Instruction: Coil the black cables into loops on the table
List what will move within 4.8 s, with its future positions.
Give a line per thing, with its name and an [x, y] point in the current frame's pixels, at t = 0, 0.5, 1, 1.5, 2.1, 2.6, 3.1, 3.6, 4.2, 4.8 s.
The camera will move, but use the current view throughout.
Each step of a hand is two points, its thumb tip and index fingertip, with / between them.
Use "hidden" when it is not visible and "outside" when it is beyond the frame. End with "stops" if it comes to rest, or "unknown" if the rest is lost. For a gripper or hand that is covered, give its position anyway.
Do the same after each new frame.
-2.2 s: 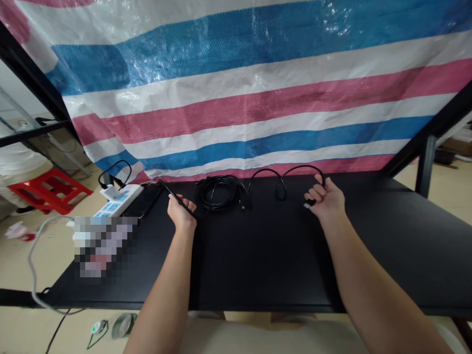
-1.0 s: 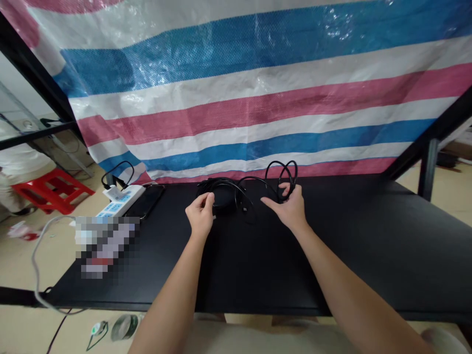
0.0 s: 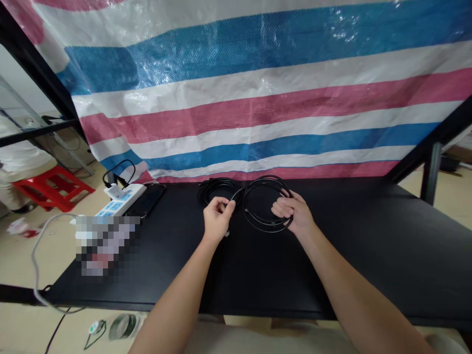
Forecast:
black cable: [264, 204] [249, 201] [235, 200] [217, 191] [210, 195] [220, 199] [264, 195] [271, 193] stops
bundle of coiled black cables: [219, 194] [219, 194] [219, 194] [219, 194] [219, 194] [226, 200] [264, 198] [271, 195] stops
left hand: [235, 199]/[230, 205] [238, 198]/[232, 212] [224, 194]/[214, 203] [213, 194]/[205, 189] [207, 203]/[200, 196] [202, 197]/[198, 194] [209, 203]/[207, 199] [215, 202]/[215, 198] [225, 207]/[228, 204] [218, 203]/[219, 199]
right hand: [275, 197]/[285, 200] [257, 196]/[266, 211] [249, 204]/[257, 212] [241, 187]/[247, 199] [228, 186]/[230, 182] [228, 216]/[232, 210] [267, 202]/[275, 209] [263, 196]/[267, 205] [258, 212]/[272, 210] [283, 189]/[281, 193]

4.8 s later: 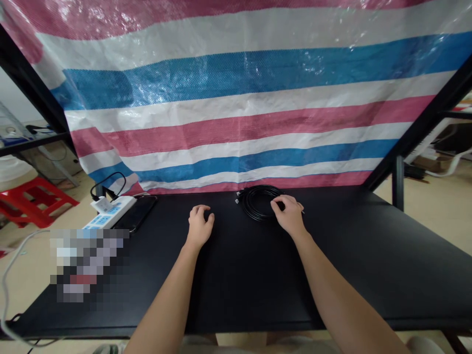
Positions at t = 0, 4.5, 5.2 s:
right hand: [272, 200]/[270, 204] [284, 196]/[284, 198] [283, 193]/[281, 192]

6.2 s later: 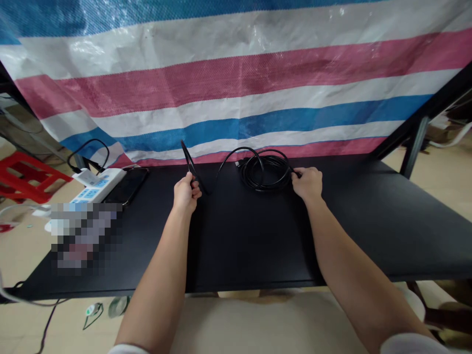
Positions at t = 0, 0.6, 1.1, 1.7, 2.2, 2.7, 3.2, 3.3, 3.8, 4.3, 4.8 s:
black cable: [240, 157] [228, 162] [234, 159] [244, 160] [237, 163] [237, 174] [210, 179] [208, 179] [204, 179] [209, 177] [209, 177]
left hand: [190, 172]/[191, 178] [174, 178]/[176, 178] [169, 175]/[170, 178] [172, 167]/[174, 177] [191, 168]/[191, 178] [213, 175]/[207, 184] [188, 180]/[187, 175] [187, 184]/[185, 175] [212, 193]/[198, 183] [212, 194]/[218, 189] [213, 193]/[218, 195]
right hand: [290, 174]/[288, 172] [306, 155]/[307, 160] [284, 173]/[294, 170] [282, 156]/[285, 164] [256, 163]/[267, 173] [244, 174]/[259, 180] [222, 172]/[223, 174] [220, 172]/[219, 170] [216, 171]/[215, 168] [280, 165]/[277, 164] [285, 170]/[285, 166]

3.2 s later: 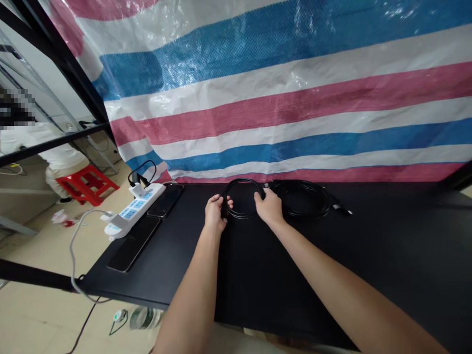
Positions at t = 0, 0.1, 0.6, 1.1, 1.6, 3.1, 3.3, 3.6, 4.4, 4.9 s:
left hand: [221, 198]/[220, 193] [220, 201]/[219, 193] [243, 213]/[229, 201] [242, 214]/[249, 209] [245, 213]/[249, 215] unknown
right hand: [254, 193]/[254, 194] [251, 192]/[251, 190] [247, 191]/[246, 188] [319, 191]/[315, 189] [325, 195]/[325, 191] [324, 195]/[327, 191] [324, 195]/[326, 191] [323, 195]/[326, 191] [322, 197]/[331, 190] [325, 191]/[326, 195]

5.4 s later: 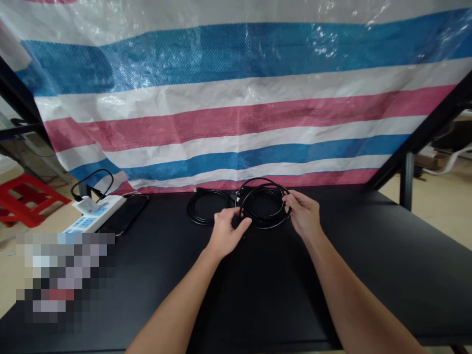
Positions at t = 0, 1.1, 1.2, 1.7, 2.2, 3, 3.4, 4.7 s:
black cable: [264, 202] [236, 185] [238, 185] [241, 190] [235, 178] [242, 192] [245, 213] [206, 206]
left hand: [245, 217]/[241, 214] [173, 193]/[177, 210] [170, 194]/[174, 211] [169, 193]/[172, 213] [152, 201]/[153, 219] [205, 195]/[203, 215] [213, 204]/[211, 222] [195, 207]/[184, 200]
right hand: [283, 194]/[283, 194] [293, 200]/[293, 203] [297, 194]/[298, 200] [265, 206]/[285, 202] [295, 184]/[298, 198] [265, 193]/[269, 207] [272, 202]/[263, 216] [216, 199]/[225, 208]

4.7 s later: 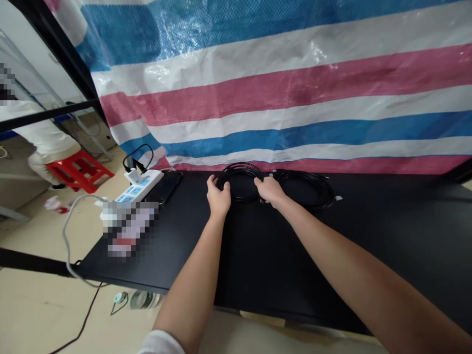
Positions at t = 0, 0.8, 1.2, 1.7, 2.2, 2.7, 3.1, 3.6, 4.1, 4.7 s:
black cable: hidden hidden hidden [300, 187] [302, 183] [307, 183] [313, 183] [271, 171] [242, 174] [272, 174]
left hand: [229, 183]/[219, 176] [240, 198]/[234, 184] [251, 202]/[256, 199] [248, 199]/[239, 183] [247, 193]/[229, 178] [251, 191]/[252, 188] [276, 195]/[271, 183] [228, 167]/[229, 178] [202, 172]/[206, 183] [193, 171]/[198, 172]
right hand: [249, 177]/[258, 187] [243, 183]/[249, 177] [280, 183]/[275, 182] [322, 187]/[328, 184] [332, 179]/[325, 181] unknown

